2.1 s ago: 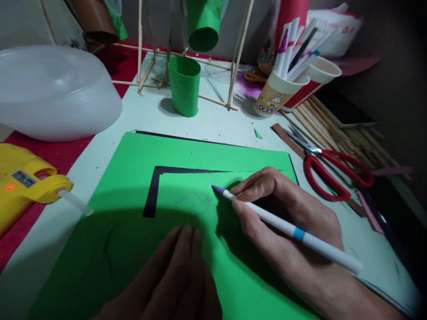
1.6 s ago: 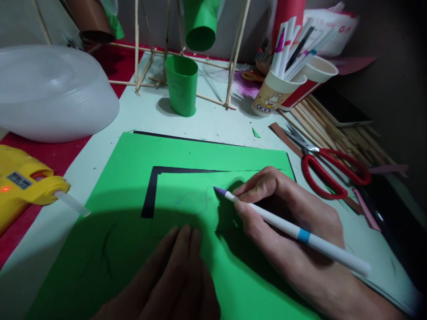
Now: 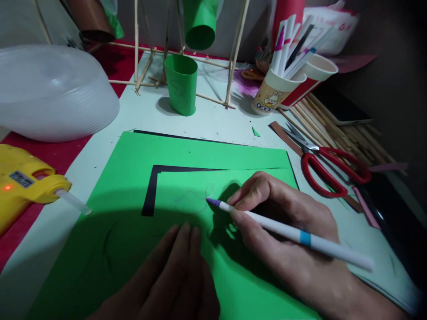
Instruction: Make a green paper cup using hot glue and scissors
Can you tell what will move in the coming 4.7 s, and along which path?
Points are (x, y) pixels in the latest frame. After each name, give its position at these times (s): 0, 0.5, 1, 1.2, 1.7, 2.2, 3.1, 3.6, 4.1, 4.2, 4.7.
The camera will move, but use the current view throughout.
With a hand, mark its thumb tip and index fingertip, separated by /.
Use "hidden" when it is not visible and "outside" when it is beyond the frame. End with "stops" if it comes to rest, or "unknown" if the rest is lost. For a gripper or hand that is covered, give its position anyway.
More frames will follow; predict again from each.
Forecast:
white marker with purple tip and blue band: (286, 231) (294, 200) (252, 231) (244, 230) (237, 232) (229, 229) (232, 234) (238, 240) (250, 232) (252, 233) (246, 236)
left hand: (202, 289)/(207, 265) (190, 286)/(203, 264) (197, 278)/(201, 259) (197, 283)/(202, 262) (201, 270)/(204, 256) (196, 281)/(203, 263) (198, 287)/(207, 263) (203, 285)/(203, 262) (203, 273)/(201, 263) (203, 276)/(202, 263) (196, 279)/(200, 258)
right hand: (238, 206)/(247, 217) (259, 185)/(253, 189) (215, 219)/(220, 225) (212, 221)/(216, 225) (207, 227)/(209, 227) (202, 229)/(203, 224) (205, 236)/(206, 234) (206, 228)/(208, 239) (213, 216)/(221, 222) (214, 218)/(222, 226) (211, 226)/(215, 230)

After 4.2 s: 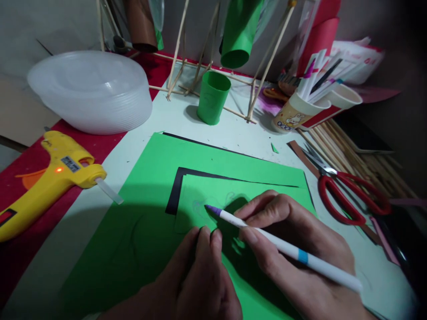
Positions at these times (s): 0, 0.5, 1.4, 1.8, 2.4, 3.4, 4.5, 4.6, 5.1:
white marker with purple tip and blue band: (281, 245) (274, 247) (275, 253) (276, 256) (276, 247) (289, 242) (280, 240) (281, 240) (276, 239)
left hand: (220, 281)/(218, 269) (210, 283)/(215, 263) (223, 290)/(219, 269) (221, 292)/(218, 272) (221, 297)/(218, 270) (218, 284)/(215, 264) (219, 289)/(215, 267) stops
right hand: (241, 226)/(251, 234) (236, 232)/(242, 237) (237, 233)/(247, 245) (236, 234)/(245, 249) (238, 231)/(248, 240) (246, 217)/(256, 231) (242, 222)/(251, 234) (242, 222)/(252, 234) (240, 222)/(249, 230)

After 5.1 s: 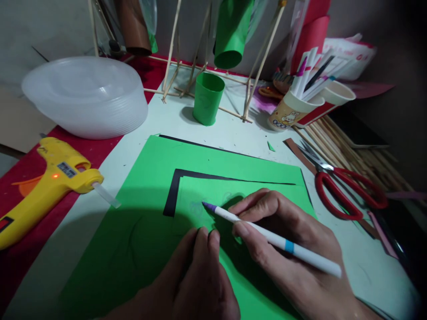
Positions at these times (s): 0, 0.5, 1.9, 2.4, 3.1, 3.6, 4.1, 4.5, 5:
white marker with purple tip and blue band: (271, 237) (273, 237) (271, 219) (268, 221) (267, 220) (269, 222) (273, 223) (278, 226) (297, 219)
left hand: (219, 287)/(214, 266) (219, 295)/(216, 271) (210, 284)/(213, 266) (217, 282)/(212, 265) (218, 282)/(213, 263) (221, 287)/(215, 269) (220, 290)/(215, 268) (220, 292)/(216, 268) (217, 293)/(215, 273)
right hand: (236, 222)/(245, 229) (240, 220)/(247, 228) (238, 206)/(245, 213) (235, 207)/(244, 217) (237, 208)/(245, 215) (239, 208)/(246, 214) (241, 209)/(251, 217) (244, 209)/(254, 221) (261, 207)/(274, 219)

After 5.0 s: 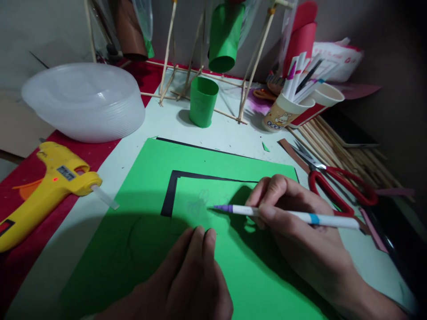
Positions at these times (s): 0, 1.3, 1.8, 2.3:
white marker with purple tip and blue band: (287, 216) (262, 235) (265, 238) (268, 237)
left hand: (213, 290)/(211, 271) (210, 291)/(210, 273) (205, 294)/(213, 274) (201, 302)/(212, 279)
right hand: (254, 205)/(266, 216) (229, 227)/(240, 239) (230, 226)/(240, 241) (234, 226)/(246, 241)

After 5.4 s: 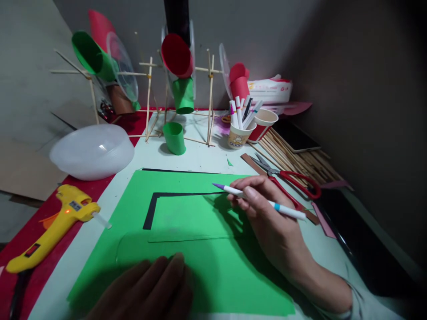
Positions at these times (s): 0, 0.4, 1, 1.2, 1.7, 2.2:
white marker with purple tip and blue band: (260, 201) (257, 214) (248, 219) (252, 221) (248, 219) (250, 223)
right hand: (245, 186)/(242, 189) (228, 202)/(236, 209) (224, 205)/(228, 216) (227, 207)/(230, 219) (225, 207)/(228, 213) (228, 212)/(234, 223)

